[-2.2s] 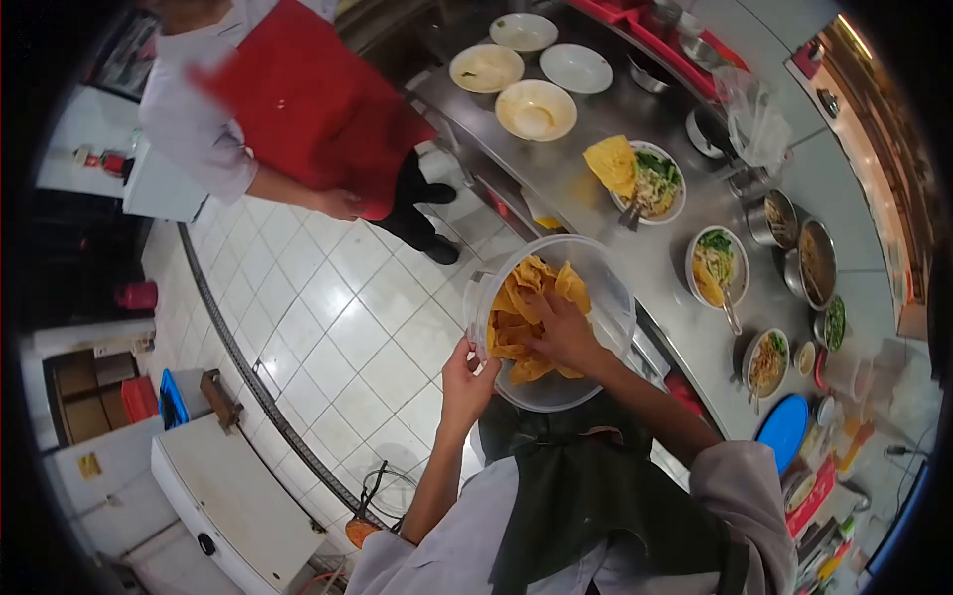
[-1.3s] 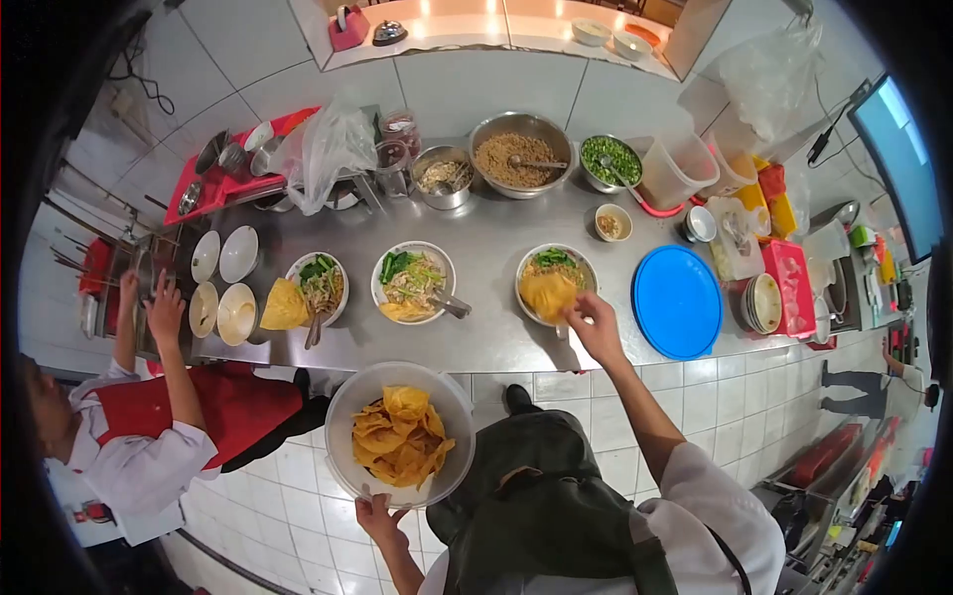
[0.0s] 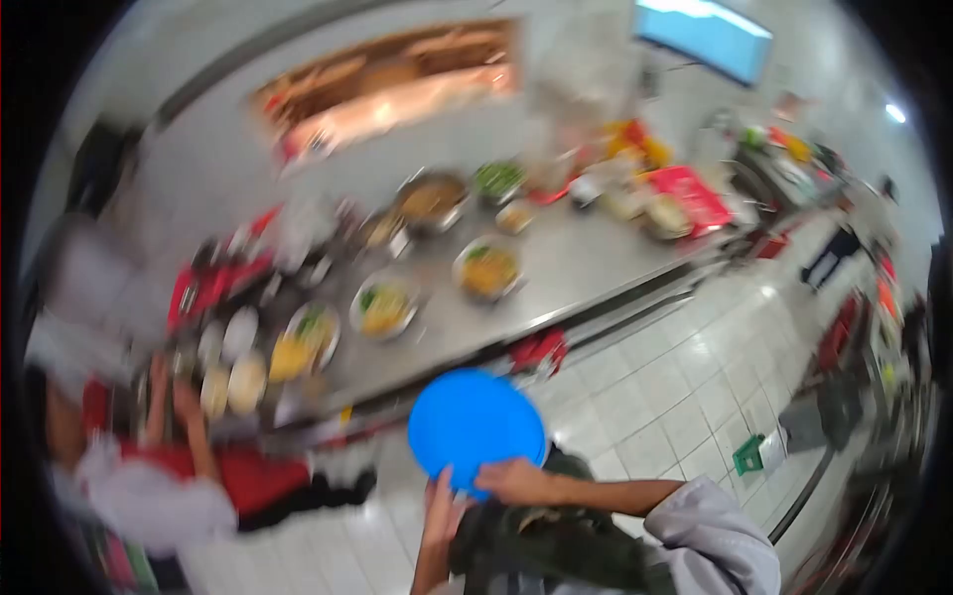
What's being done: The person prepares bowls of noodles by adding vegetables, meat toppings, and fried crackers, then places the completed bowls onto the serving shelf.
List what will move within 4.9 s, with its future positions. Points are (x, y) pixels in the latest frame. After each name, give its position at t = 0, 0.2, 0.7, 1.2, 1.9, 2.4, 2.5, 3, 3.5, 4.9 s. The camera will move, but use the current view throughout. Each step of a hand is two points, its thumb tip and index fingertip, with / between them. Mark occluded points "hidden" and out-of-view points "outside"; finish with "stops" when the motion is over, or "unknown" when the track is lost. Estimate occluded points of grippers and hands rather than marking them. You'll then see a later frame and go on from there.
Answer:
clear plastic tub of fried crackers: (476, 446) (480, 468) (489, 443) hidden hidden hidden hidden hidden hidden hidden
round blue lid: (476, 430) (481, 455) (490, 439) hidden hidden hidden hidden hidden hidden hidden
white bowl of chicken noodles with a broad flat cracker: (307, 341) (307, 341) (307, 341) (307, 341) (307, 341) (314, 333) (314, 334) (302, 328) (320, 350) (351, 105)
white bowl of chicken noodles with a curled cracker: (384, 306) (384, 306) (384, 306) (384, 306) (384, 306) (385, 302) (384, 300) (385, 301) (395, 306) (398, 99)
left hand: (449, 470)/(450, 462) (470, 495)/(465, 484) (471, 450)/(462, 449) (460, 420)/(453, 420) (440, 419)/(439, 420) (301, 364)/(296, 369) (289, 361)/(281, 367) (272, 353)/(284, 351) (306, 364)/(295, 355) (347, 105)/(348, 113)
right hand: (497, 496)/(485, 487) (521, 505)/(508, 481) (522, 421)/(528, 424) (506, 397)/(504, 397) (610, 412)/(597, 402) (401, 315)/(402, 312) (397, 314)/(398, 321) (397, 308)/(399, 317) (413, 300)/(409, 313) (412, 94)/(425, 101)

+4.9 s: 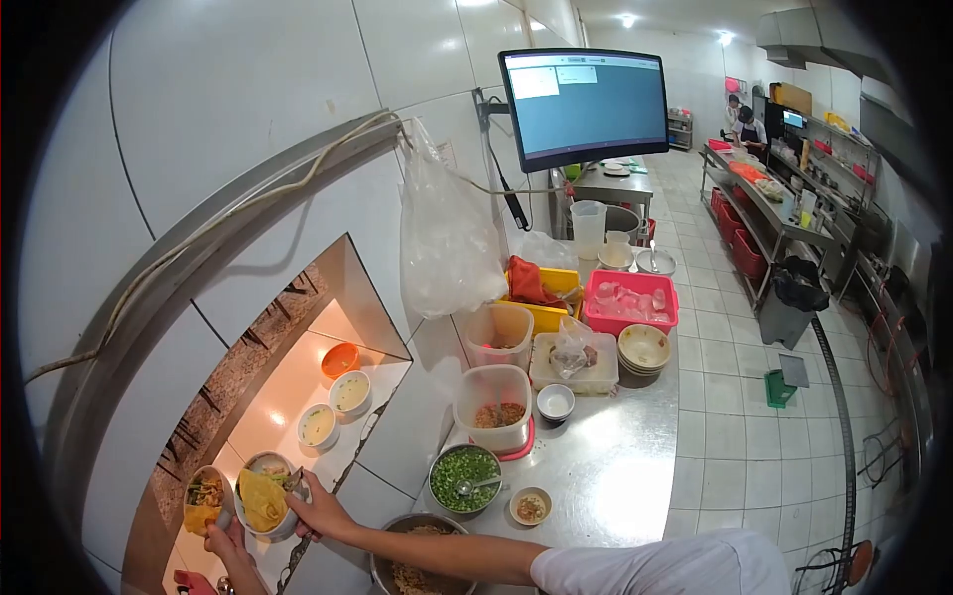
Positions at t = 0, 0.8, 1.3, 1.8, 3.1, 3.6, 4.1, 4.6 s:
yellow fried cracker: hidden hidden outside hidden (236, 558) stops
white bowl of chicken noodles with a curled cracker: (268, 495) (264, 487) (267, 478) (264, 446) (273, 410) stops
white bowl of noodles with brown minced meat: hidden (572, 583) (582, 585) (582, 567) (257, 527) (257, 519) stops
left hand: (207, 514)/(215, 515) (249, 523)/(262, 517) (258, 504)/(264, 491) (257, 471)/(263, 467) (209, 547)/(216, 546) (233, 589)/(206, 587) stops
right hand: (285, 492)/(301, 472) (601, 569)/(584, 547) (611, 575)/(592, 557) (621, 558)/(596, 539) (265, 537)/(273, 522) (278, 470)/(276, 460) (273, 463)/(270, 454) (267, 436)/(270, 429)

